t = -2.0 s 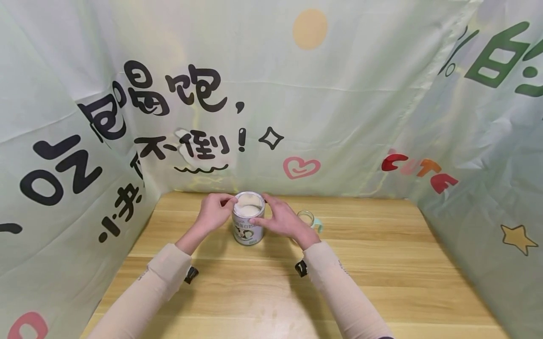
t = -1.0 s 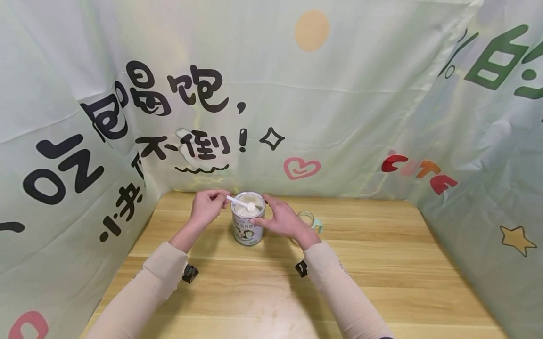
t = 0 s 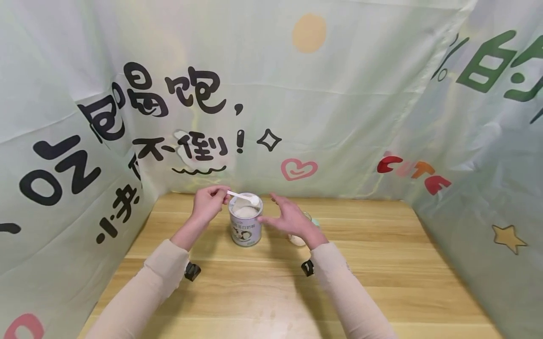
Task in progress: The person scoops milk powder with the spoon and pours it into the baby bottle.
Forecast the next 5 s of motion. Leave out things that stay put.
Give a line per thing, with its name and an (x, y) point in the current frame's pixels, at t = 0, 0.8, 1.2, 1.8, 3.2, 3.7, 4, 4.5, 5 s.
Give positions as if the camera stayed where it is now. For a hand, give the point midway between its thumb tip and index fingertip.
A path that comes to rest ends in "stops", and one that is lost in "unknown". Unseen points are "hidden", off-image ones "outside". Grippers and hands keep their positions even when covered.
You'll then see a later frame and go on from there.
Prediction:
small white plastic measuring spoon: (243, 197) (259, 197) (268, 198) (279, 201) (292, 208) (294, 209) (294, 210) stops
left hand: (232, 189) (249, 189) (259, 190) (271, 194) (287, 199) (289, 202) (289, 204) (290, 206) (290, 209)
right hand: (269, 206) (286, 206) (294, 208) (301, 210) (305, 220) stops

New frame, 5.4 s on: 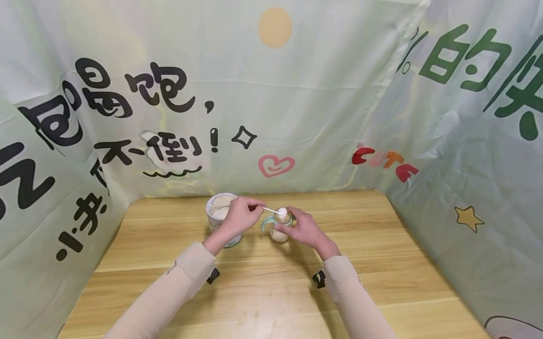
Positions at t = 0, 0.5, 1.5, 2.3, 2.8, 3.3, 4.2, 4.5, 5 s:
small white plastic measuring spoon: (273, 210) (273, 209) (262, 201) (246, 197) (237, 196) (223, 195) (216, 200) (218, 203) (219, 205)
left hand: (268, 208) (267, 207) (254, 195) (235, 191) (224, 191) (210, 192) (204, 196) (206, 198) (210, 201)
right hand: (285, 217) (285, 217) (283, 214) (279, 211) (274, 209) (266, 208) (251, 206) (245, 206) (239, 208)

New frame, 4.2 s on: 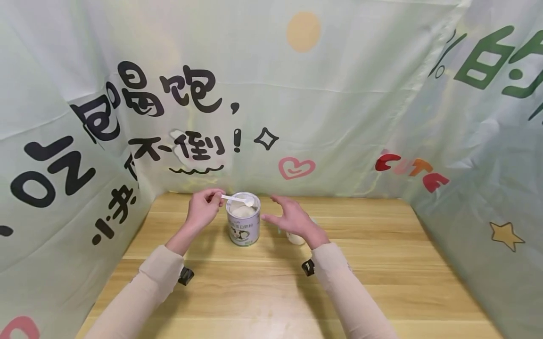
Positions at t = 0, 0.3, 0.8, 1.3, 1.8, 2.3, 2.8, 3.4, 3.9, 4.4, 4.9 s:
small white plastic measuring spoon: (237, 199) (238, 202) (239, 204) (241, 206) (244, 208) (244, 209) (242, 210) (240, 210) (238, 208) stops
left hand: (226, 194) (227, 196) (231, 199) (237, 202) (242, 205) (244, 208) (242, 207) (241, 206) (239, 203) (236, 199) (233, 196)
right hand: (270, 206) (264, 207) (259, 208) stops

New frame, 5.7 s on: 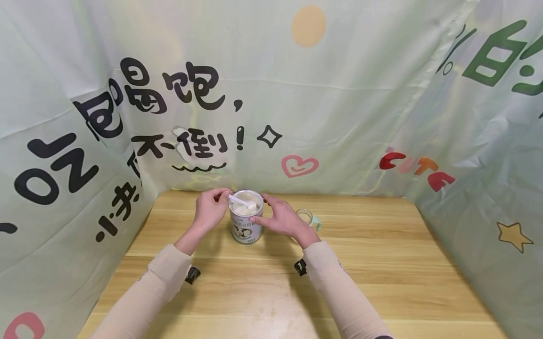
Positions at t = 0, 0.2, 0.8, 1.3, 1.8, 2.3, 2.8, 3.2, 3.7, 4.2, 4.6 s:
small white plastic measuring spoon: (241, 201) (241, 200) (243, 194) (254, 193) (265, 194) (273, 196) (278, 198) (281, 199) (283, 201) (286, 201) (291, 203)
left hand: (232, 193) (230, 192) (231, 189) (242, 187) (253, 188) (262, 189) (268, 190) (271, 192) (273, 193) (278, 194) (284, 197)
right hand: (258, 207) (259, 207) (265, 204) (276, 204) (287, 205) (297, 206) (304, 211) (306, 216) (303, 220) stops

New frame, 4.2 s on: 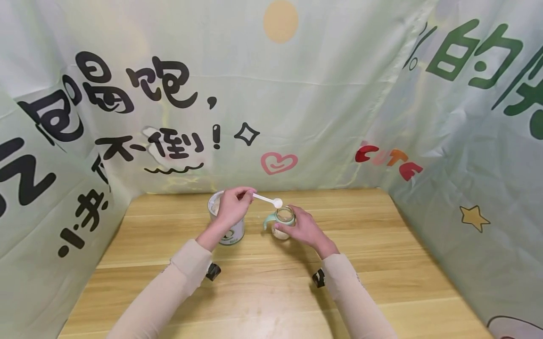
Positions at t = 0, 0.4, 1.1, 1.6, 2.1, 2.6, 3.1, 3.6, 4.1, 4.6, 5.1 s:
small white plastic measuring spoon: (266, 199) (272, 201) (274, 206) (275, 207) (275, 210) (273, 199) (266, 197) (254, 196) (241, 194) (232, 192) (225, 193)
left hand: (258, 192) (264, 195) (269, 202) (269, 204) (269, 206) (264, 196) (255, 191) (241, 189) (228, 188) (218, 188) (211, 188)
right hand: (285, 216) (284, 218) (283, 218) (283, 217) (283, 218) (283, 217) (285, 216) (284, 211) (276, 205) (268, 202) (258, 202)

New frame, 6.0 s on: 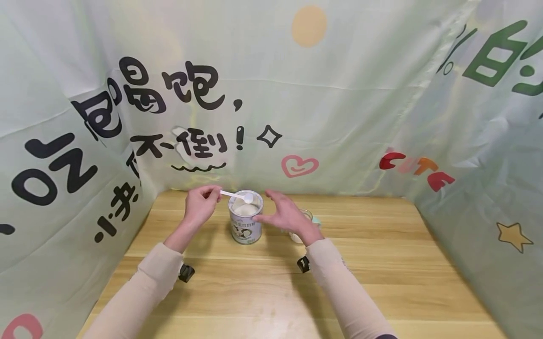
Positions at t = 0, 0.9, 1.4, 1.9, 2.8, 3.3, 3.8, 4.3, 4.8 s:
small white plastic measuring spoon: (236, 195) (239, 200) (241, 204) (239, 208) (240, 209) (238, 207) (236, 203) (237, 200) (239, 197)
left hand: (224, 189) (233, 197) (238, 201) (241, 206) (242, 209) (240, 200) (232, 194) (226, 193) (226, 191)

